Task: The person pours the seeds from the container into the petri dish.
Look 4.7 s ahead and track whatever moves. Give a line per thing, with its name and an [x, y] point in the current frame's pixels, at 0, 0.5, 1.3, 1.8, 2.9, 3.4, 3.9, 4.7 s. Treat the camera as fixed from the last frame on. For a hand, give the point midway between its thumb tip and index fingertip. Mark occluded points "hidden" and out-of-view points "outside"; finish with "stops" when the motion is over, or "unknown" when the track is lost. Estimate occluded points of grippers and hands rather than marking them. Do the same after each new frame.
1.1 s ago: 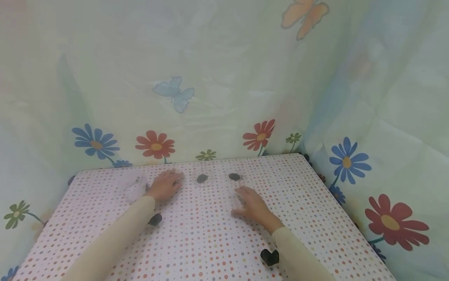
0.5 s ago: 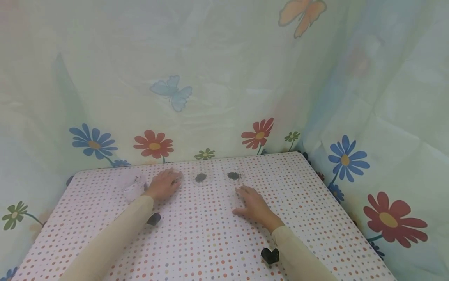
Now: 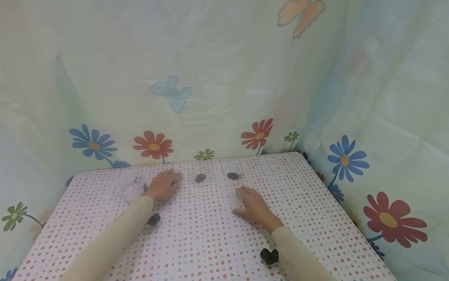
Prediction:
clear petri dish lid: [238, 200] [237, 197] [238, 190] [236, 185] [233, 178] [233, 175] stops
right hand: [244, 199] [244, 197] [244, 189] [242, 185] [240, 178] [238, 174] stops

